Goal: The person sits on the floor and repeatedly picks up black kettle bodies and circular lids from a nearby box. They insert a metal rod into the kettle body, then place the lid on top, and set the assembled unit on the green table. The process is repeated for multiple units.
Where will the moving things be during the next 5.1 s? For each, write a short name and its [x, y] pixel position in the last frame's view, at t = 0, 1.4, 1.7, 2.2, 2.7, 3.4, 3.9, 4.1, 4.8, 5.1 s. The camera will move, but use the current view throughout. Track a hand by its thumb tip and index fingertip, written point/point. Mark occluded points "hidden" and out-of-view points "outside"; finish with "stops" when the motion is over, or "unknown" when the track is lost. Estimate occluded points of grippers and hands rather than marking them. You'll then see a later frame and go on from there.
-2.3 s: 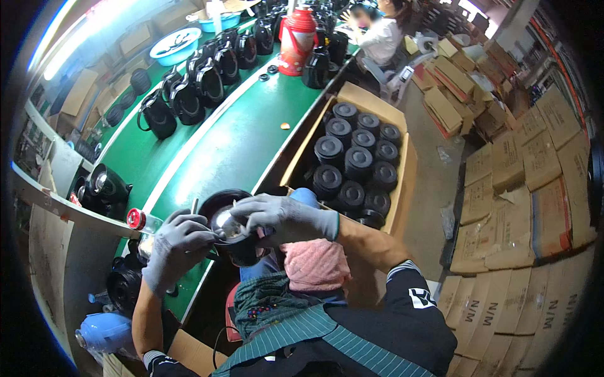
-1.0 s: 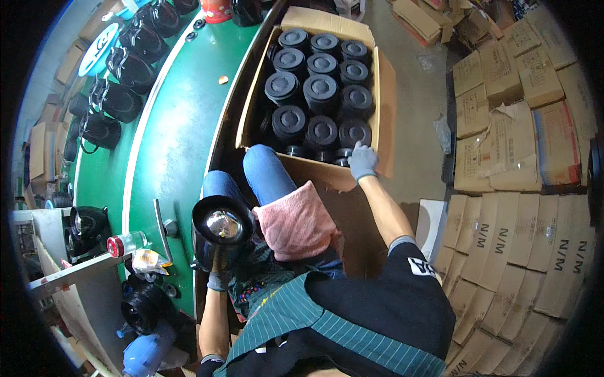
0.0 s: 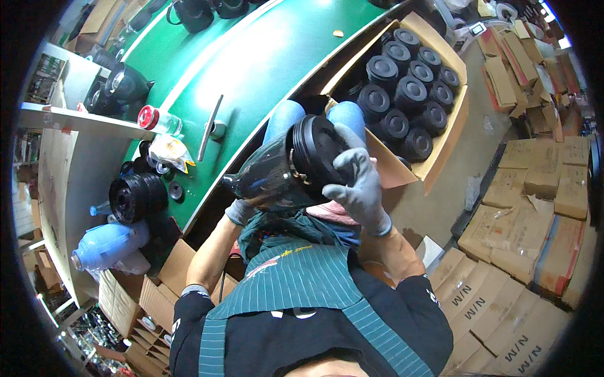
black kettle body: [272, 174] [283, 176] [286, 172] [271, 171] [267, 177] [302, 183] [302, 201] [310, 198] stops
round black lid: [321, 151] [341, 176] [345, 167] [324, 167] [317, 180] [360, 180] [305, 178] [323, 175] stops
metal T-handle rod tool: [211, 128] [211, 128] [211, 128] [211, 128] [211, 128] [211, 128] [211, 119] [232, 108] [312, 146] [299, 174]
left hand: [280, 194]/[283, 171] [254, 167]/[251, 142] [263, 175]/[263, 152] [250, 169]/[252, 152] [248, 167]/[250, 142] [267, 169]/[265, 150] [217, 122]/[201, 112] [240, 119]/[232, 104] [320, 168]/[294, 137] [287, 143]/[310, 121]
right hand: [320, 194]/[337, 164] [362, 152]/[339, 157] [347, 208]/[350, 125] [351, 178]/[340, 121] [343, 165]/[325, 127] [362, 140]/[341, 116] [305, 142]/[297, 127] [356, 129]/[331, 114] [323, 117]/[307, 112] [335, 199]/[330, 208]

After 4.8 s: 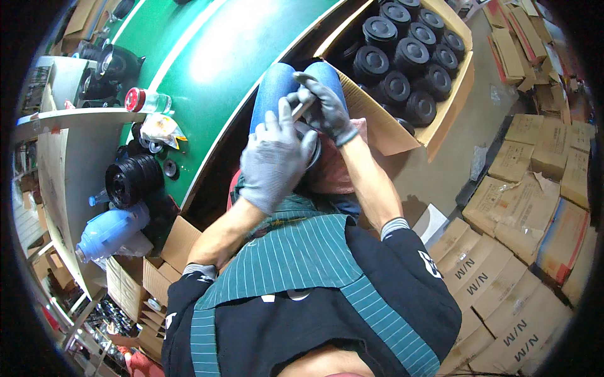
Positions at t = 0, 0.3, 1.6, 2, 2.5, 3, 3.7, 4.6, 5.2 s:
black kettle body: [304, 168] [304, 168] [304, 168] [293, 175] [284, 111] [184, 30] outside stops
black kettle body: [119, 64] [119, 64] [119, 64] [119, 64] [119, 64] [119, 64] [119, 64] [272, 113] [255, 144]
round black lid: [310, 146] [310, 146] [310, 146] [283, 152] [313, 68] hidden hidden hidden hidden
metal T-handle rod tool: [300, 111] [279, 142] [273, 117] [211, 92] [209, 98] stops
left hand: [310, 135]/[280, 103] [265, 110]/[293, 85] [267, 73]/[286, 74] [219, 99]/[201, 87] [250, 158]/[226, 138] [185, 46]/[169, 36] [142, 22]/[126, 20] [206, 125]/[207, 89] [252, 135]/[249, 114]
right hand: [312, 80]/[294, 76] [324, 169]/[320, 177] [295, 174]/[294, 116] [298, 191]/[301, 139] [341, 95]/[323, 87] [261, 48]/[267, 31] [273, 50]/[271, 33] [296, 133]/[298, 106] [334, 165]/[346, 132]

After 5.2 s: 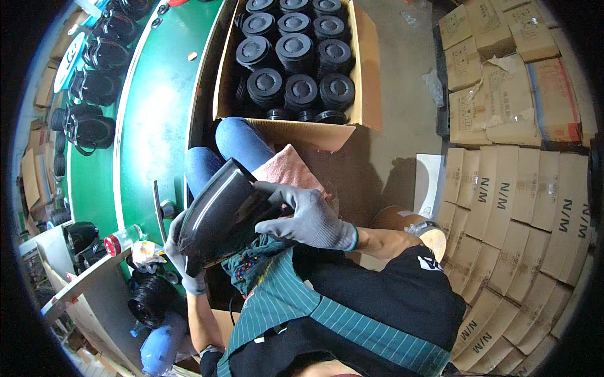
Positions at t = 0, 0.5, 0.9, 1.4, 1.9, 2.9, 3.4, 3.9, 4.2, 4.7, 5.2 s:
black kettle body: [225, 215] [223, 233] [237, 210] [236, 194] [223, 209] [222, 212] [220, 216] [223, 218] [226, 217] [255, 218] [268, 221]
round black lid: [330, 117] [328, 116] [327, 116] [277, 114] [194, 213] [242, 188] [233, 196] [231, 211] [248, 195] [226, 212] [243, 210]
metal T-handle rod tool: [160, 211] [160, 211] [160, 211] [160, 211] [160, 211] [160, 211] [160, 211] [160, 211] [160, 211] [158, 202] [217, 186]
left hand: [198, 229]/[188, 213] [212, 238]/[210, 229] [226, 233]/[224, 224] [238, 222]/[236, 212] [223, 221]/[216, 204] [183, 237]/[174, 223] [182, 242]/[174, 226] [189, 240]/[184, 227] [189, 244]/[175, 229] [182, 217]/[165, 210] [219, 213]/[201, 187]
right hand: [260, 223]/[256, 186] [317, 110]/[339, 103] [326, 111]/[352, 101] [306, 120]/[316, 82] [248, 227]/[224, 182] [251, 184]/[232, 155] [224, 194]/[215, 174] [249, 227]/[206, 190] [231, 185]/[210, 172] [220, 223]/[203, 205] [231, 131]/[213, 136]

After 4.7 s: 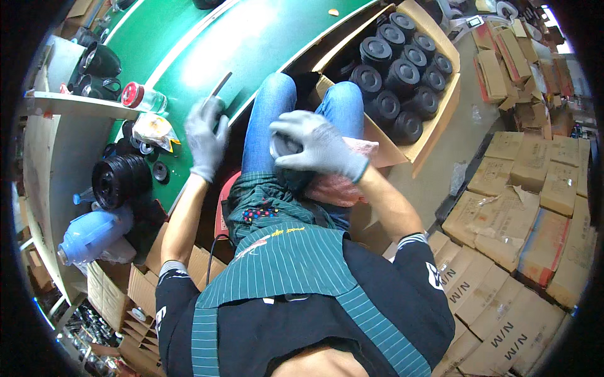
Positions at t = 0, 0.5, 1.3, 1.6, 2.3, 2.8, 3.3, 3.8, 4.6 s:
black kettle body: [294, 172] [300, 182] [300, 182] [300, 182] [300, 182] [300, 182] [306, 183] [286, 177] [170, 23]
round black lid: [291, 146] [301, 156] [301, 156] [301, 156] [301, 156] [301, 156] [307, 156] [293, 195] hidden
metal T-handle rod tool: [215, 92] [306, 119] [313, 131] [299, 129] [294, 135] [308, 146] [241, 84] [218, 91] [218, 100]
left hand: [225, 123]/[217, 105] [292, 141]/[292, 109] [323, 168]/[313, 115] [313, 165]/[288, 117] [306, 84]/[318, 99] [361, 105]/[361, 120] [209, 75]/[232, 77] [217, 107]/[206, 90] [169, 29]/[151, 20]
right hand: [282, 152]/[277, 124] [354, 90]/[324, 81] [322, 96]/[302, 87] [302, 92]/[283, 90] [322, 214]/[335, 204] [288, 229]/[286, 215] [307, 192]/[326, 129] [300, 223]/[297, 187] [265, 54]/[272, 36]

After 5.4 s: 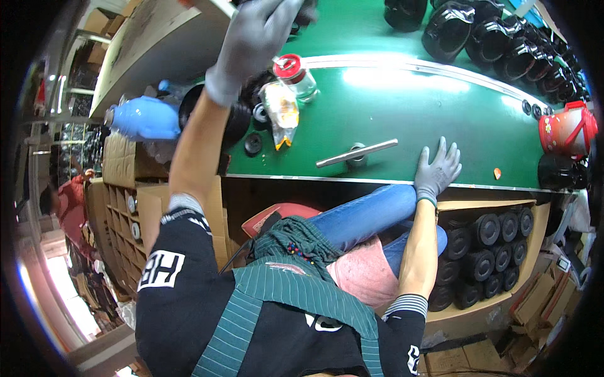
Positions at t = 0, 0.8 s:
black kettle body: [300, 13] [205, 142]
left hand: [316, 13]/[320, 2] [231, 133]/[211, 146]
right hand: [426, 150]/[445, 139] [426, 164]/[436, 155]

